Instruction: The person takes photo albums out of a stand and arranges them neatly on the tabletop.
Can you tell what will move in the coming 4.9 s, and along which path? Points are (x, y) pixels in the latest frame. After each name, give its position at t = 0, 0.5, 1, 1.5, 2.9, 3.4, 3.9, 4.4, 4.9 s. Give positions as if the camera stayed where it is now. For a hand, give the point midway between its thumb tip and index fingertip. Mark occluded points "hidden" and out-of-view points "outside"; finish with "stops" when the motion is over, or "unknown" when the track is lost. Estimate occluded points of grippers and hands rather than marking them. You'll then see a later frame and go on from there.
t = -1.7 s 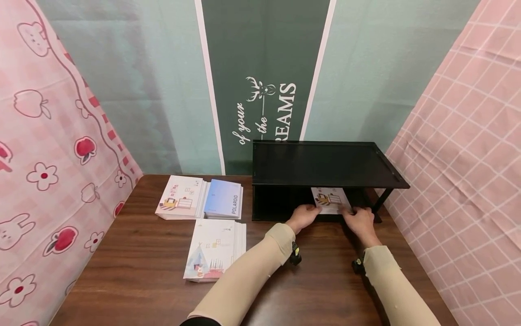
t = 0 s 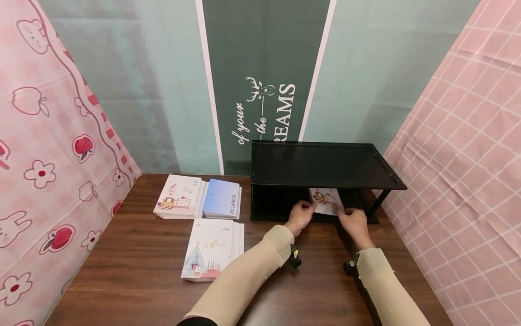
white photo album with yellow and pink cartoon cover: (326, 201) (324, 201) (322, 201) (321, 202) (306, 210) (298, 213) (294, 218) (288, 226) (285, 234)
left hand: (322, 206) (319, 205) (314, 205) (312, 206) (295, 221) (289, 226) (282, 232) (277, 243) (272, 253)
right hand: (347, 212) (346, 210) (347, 212) (345, 215) (329, 229) (324, 233) (319, 240) (314, 250) (311, 259)

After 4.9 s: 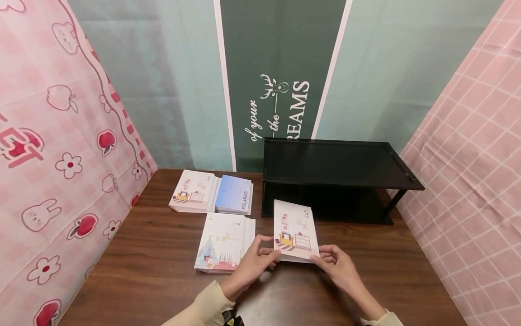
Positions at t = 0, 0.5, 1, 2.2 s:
white photo album with yellow and pink cartoon cover: (296, 231) (291, 239) (289, 242) (288, 242)
left hand: (282, 249) (278, 258) (276, 262) (276, 263)
right hand: (322, 257) (318, 264) (317, 268) (314, 269)

